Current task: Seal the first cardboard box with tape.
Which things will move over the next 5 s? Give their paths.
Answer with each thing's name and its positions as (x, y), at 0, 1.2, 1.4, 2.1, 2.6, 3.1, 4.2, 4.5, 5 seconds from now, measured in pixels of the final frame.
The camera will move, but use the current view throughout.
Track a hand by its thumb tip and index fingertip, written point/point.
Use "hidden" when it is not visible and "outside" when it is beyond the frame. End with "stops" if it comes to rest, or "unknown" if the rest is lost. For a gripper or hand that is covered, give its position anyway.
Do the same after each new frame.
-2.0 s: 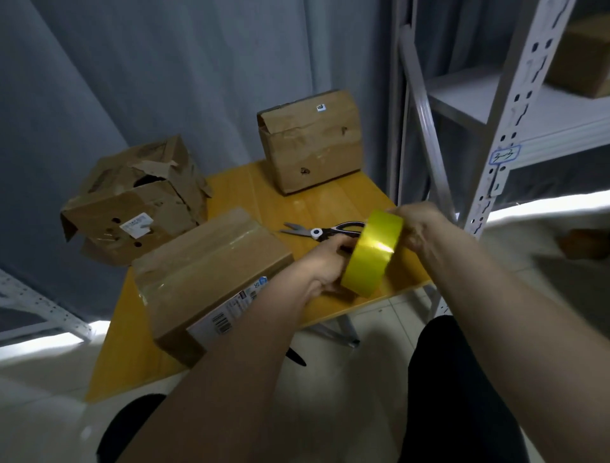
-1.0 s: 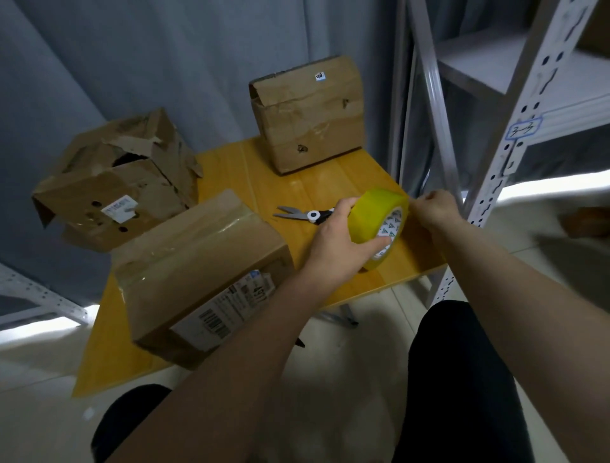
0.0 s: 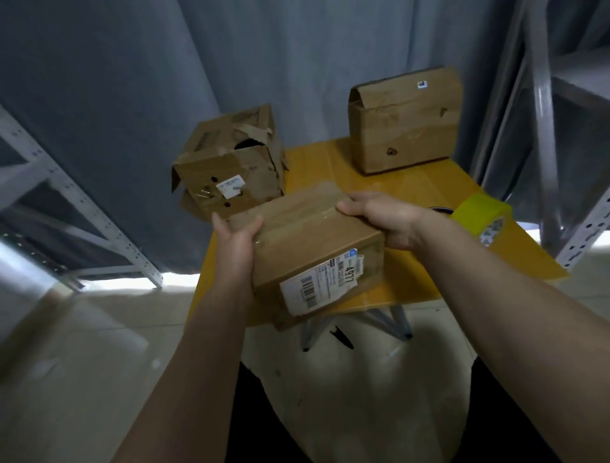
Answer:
yellow tape roll: (481, 221) (481, 221) (481, 221) (481, 221) (481, 221) (481, 221) (488, 220) (490, 213) (468, 213)
small cardboard box with barcode label: (305, 253) (312, 207) (302, 197) (311, 202) (310, 183) (326, 215) (346, 208) stops
left hand: (261, 216)/(230, 204) (207, 196)/(251, 185) (231, 191)/(265, 186) (266, 192)/(271, 196) (287, 218)/(263, 190) (341, 224)/(288, 188) (488, 224)/(467, 209) (492, 207)/(479, 200) (443, 140)/(423, 156)
right hand: (334, 205)/(327, 211) (346, 220)/(357, 178) (345, 227)/(347, 170) (357, 207)/(360, 185) (370, 201)/(369, 176) (372, 175)/(378, 151) (508, 222)/(488, 218) (492, 214)/(471, 223) (442, 146)/(432, 147)

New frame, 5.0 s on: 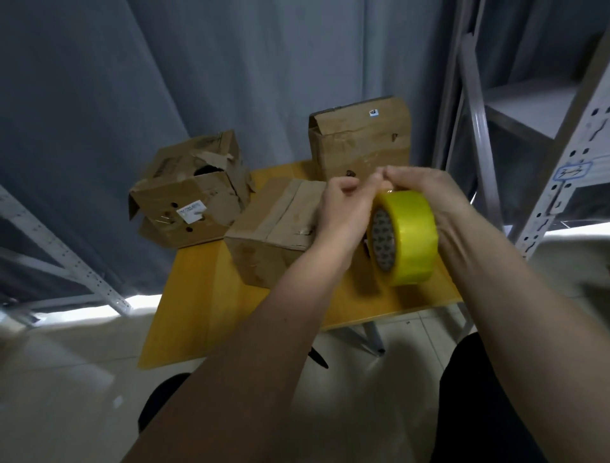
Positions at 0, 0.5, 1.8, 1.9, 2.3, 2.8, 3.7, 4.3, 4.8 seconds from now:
yellow tape roll: (403, 237) (343, 257) (362, 217) (368, 228) (369, 239) (360, 244) (339, 221) (245, 180) (292, 173)
small cardboard box with barcode label: (276, 232) (276, 232) (276, 232) (276, 232) (276, 232) (276, 232) (273, 230) (265, 242) (258, 242)
left hand: (381, 169)/(368, 182) (342, 209)/(341, 202) (261, 188)/(260, 194) (268, 194)/(267, 204) (279, 210)/(277, 217) (261, 218)/(222, 208) (302, 231)/(260, 208) (233, 223)/(230, 215) (233, 229)/(239, 208)
right hand: (382, 173)/(374, 175) (337, 192)/(328, 161) (383, 219)/(390, 206) (391, 232)/(397, 218) (389, 245)/(397, 226) (381, 249)/(389, 235) (356, 215)/(364, 203) (271, 177)/(283, 178) (312, 162)/(332, 169)

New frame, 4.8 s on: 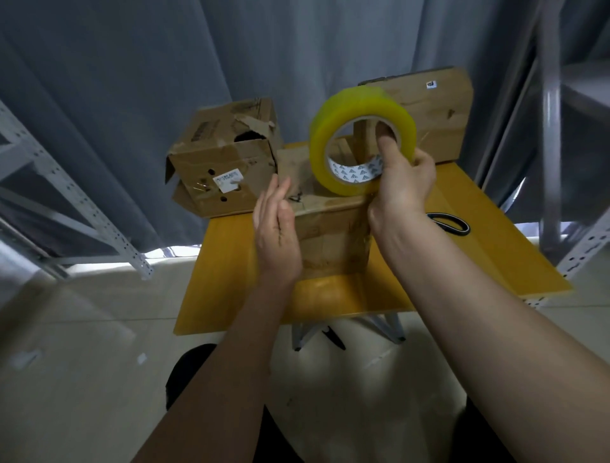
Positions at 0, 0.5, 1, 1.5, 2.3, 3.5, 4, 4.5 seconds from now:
yellow tape roll: (362, 141) (400, 143) (416, 183) (416, 198) (329, 155) (447, 179) (433, 229) (424, 211)
small cardboard box with barcode label: (324, 215) (327, 209) (330, 207) (335, 201) (345, 222) (347, 213) (337, 214) (331, 207)
left hand: (283, 201)/(288, 179) (281, 206)/(293, 186) (277, 207)/(290, 189) (390, 200)/(304, 179) (318, 208)/(311, 207) (301, 208)/(288, 204) (289, 220)/(296, 217) (292, 210)/(300, 218)
right hand: (377, 132)/(395, 143) (419, 131)/(412, 138) (430, 173)/(427, 175) (387, 212)/(386, 214) (339, 158)/(338, 156) (475, 171)/(480, 161) (453, 227)/(459, 208) (437, 202)/(460, 205)

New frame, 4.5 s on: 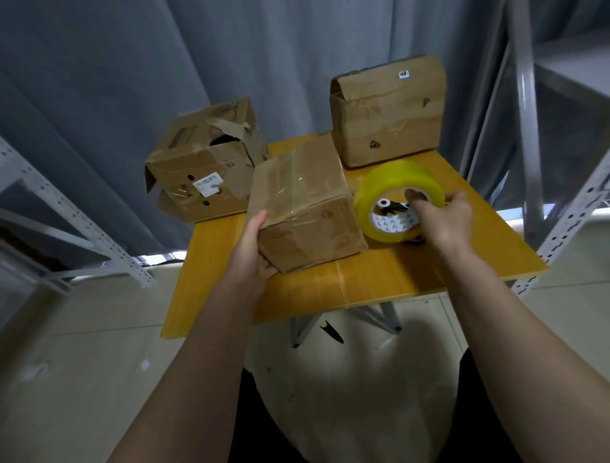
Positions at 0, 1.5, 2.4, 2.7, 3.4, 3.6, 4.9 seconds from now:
yellow tape roll: (398, 201) (353, 131) (395, 175) (390, 175) (366, 184) (359, 178) (356, 131)
small cardboard box with barcode label: (306, 203) (307, 209) (312, 206) (307, 208) (271, 233) stops
left hand: (266, 210)/(276, 217) (333, 207)/(293, 151) (331, 209)/(292, 152) (368, 208)/(357, 167) (371, 179)/(338, 189) (366, 168)/(340, 188) (354, 134)/(347, 142)
right hand: (409, 192)/(434, 193) (357, 143)/(361, 140) (380, 188)/(386, 187) (385, 188)/(389, 187) (362, 191)/(364, 190) (388, 180)/(392, 176) (400, 226)/(384, 229)

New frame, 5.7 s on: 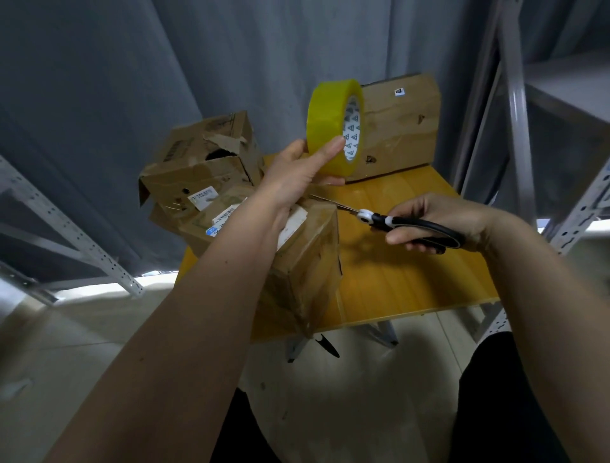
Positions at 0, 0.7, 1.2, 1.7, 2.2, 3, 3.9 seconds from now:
yellow tape roll: (336, 129) (345, 130) (511, 154) (480, 206) (449, 240) (432, 246) (432, 246)
small cardboard box with barcode label: (262, 255) (262, 255) (262, 255) (262, 255) (262, 255) (262, 255) (266, 241)
black-handled scissors: (379, 221) (379, 231) (389, 229) stops
left hand: (343, 133)/(335, 136) (349, 161)/(333, 155) (453, 217)/(458, 181) (437, 263)/(440, 257) (428, 276)/(403, 277) (307, 163)/(308, 152) (195, 201)/(215, 210)
right hand: (387, 240)/(377, 239) (382, 227)/(389, 213) (446, 144)/(427, 136) (469, 206)/(478, 199) (456, 231)/(454, 217) (414, 189)/(378, 162) (311, 192)/(297, 208)

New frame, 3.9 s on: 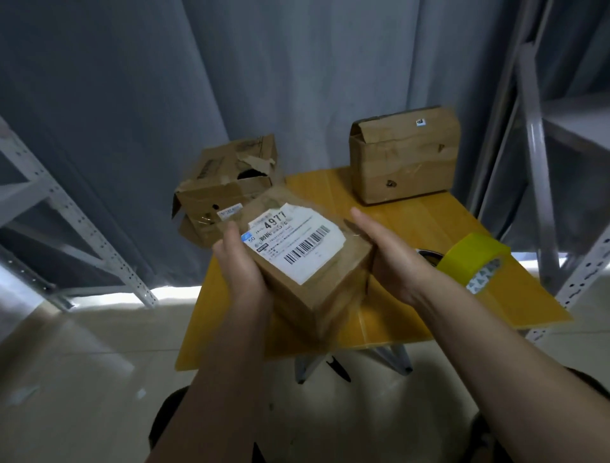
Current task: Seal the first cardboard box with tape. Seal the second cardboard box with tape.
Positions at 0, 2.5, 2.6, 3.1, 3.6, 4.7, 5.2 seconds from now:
small cardboard box with barcode label: (298, 258) (329, 172) stops
torn cardboard box with holes: (227, 187) (227, 187) (227, 187) (233, 190) (253, 219) (274, 233) (274, 233)
left hand: (234, 216)/(247, 226) (320, 195)/(304, 168) (281, 189)/(257, 164) (185, 179)/(200, 198) (194, 214)/(200, 231) (329, 236)/(308, 195) (406, 291)/(390, 280)
right hand: (344, 213)/(327, 227) (342, 198)/(341, 199) (331, 205)/(327, 203) (272, 175)/(259, 181) (287, 184)/(280, 202) (407, 200)/(400, 162) (498, 266)/(489, 244)

